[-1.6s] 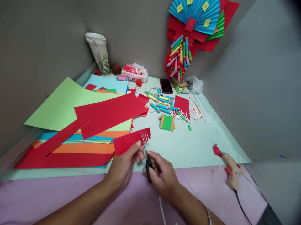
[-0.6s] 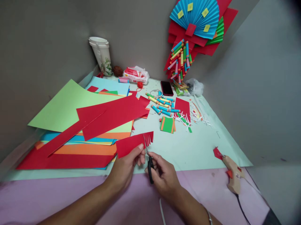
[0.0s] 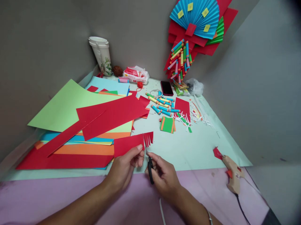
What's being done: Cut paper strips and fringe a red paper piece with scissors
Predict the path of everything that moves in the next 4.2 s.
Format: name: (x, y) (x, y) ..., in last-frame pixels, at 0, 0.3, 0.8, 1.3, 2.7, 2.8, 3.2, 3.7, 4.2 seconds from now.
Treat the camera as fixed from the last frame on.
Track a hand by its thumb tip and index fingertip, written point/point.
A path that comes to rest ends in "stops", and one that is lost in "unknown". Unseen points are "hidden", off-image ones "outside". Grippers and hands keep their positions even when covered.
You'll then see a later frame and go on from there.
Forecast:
fringed red paper piece: (133, 142) (133, 142) (133, 141) (133, 141) (129, 137) stops
left hand: (142, 145)/(143, 159) (142, 145)/(143, 158) (137, 139)/(136, 162) (137, 139)/(134, 157) (136, 137)/(135, 152) stops

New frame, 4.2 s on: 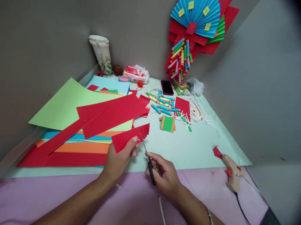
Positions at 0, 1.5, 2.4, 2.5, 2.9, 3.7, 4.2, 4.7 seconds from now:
fringed red paper piece: (130, 136) (134, 139) (135, 138) (135, 137) (135, 138) (136, 137) (127, 133) (127, 133)

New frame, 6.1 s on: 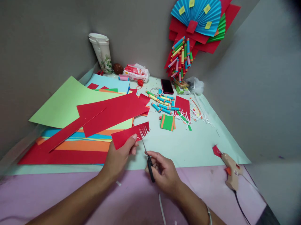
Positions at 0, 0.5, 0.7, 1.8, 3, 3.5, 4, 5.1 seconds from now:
fringed red paper piece: (130, 133) (131, 134) (132, 135) (137, 138) (126, 131) (130, 133) (132, 135) (135, 137)
left hand: (137, 134)/(137, 149) (138, 135)/(136, 152) (139, 135)/(137, 152) (142, 139)/(141, 154) (133, 132)/(135, 144) (137, 134)/(137, 149) (138, 134)/(138, 150) (140, 138)/(140, 153)

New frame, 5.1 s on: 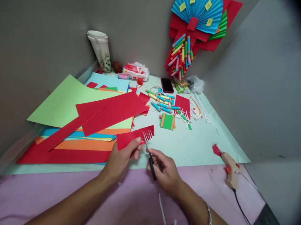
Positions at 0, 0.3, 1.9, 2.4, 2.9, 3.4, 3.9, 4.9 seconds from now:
fringed red paper piece: (135, 136) (135, 136) (126, 131) (131, 134) (132, 134) (135, 136) (134, 136) (137, 137)
left hand: (140, 137)/(139, 152) (141, 137)/(141, 152) (133, 132)/(135, 144) (138, 134)/(138, 149) (138, 134)/(139, 148) (142, 136)/(140, 152) (141, 136)/(140, 152) (142, 139)/(141, 151)
right hand: (149, 165)/(145, 151) (149, 166)/(146, 151) (146, 172)/(144, 156) (146, 170)/(144, 154) (148, 169)/(144, 154) (149, 167)/(145, 153) stops

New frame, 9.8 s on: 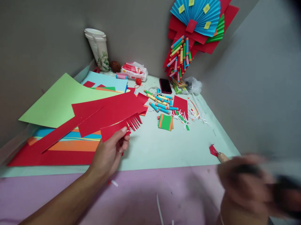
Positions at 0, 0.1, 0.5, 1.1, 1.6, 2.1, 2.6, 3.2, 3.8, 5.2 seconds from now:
fringed red paper piece: (120, 128) (123, 128) (124, 129) (127, 132) (131, 134) (132, 134) (132, 134) (132, 134) (135, 137) (137, 139)
left hand: (128, 129)/(128, 138) (130, 129)/(129, 139) (130, 132)/(131, 144) (133, 134)/(136, 143) (137, 135)/(138, 145) (137, 136)/(138, 145) (138, 136)/(139, 144) (137, 136)/(139, 144) (140, 138)/(142, 146) (142, 140)/(144, 149)

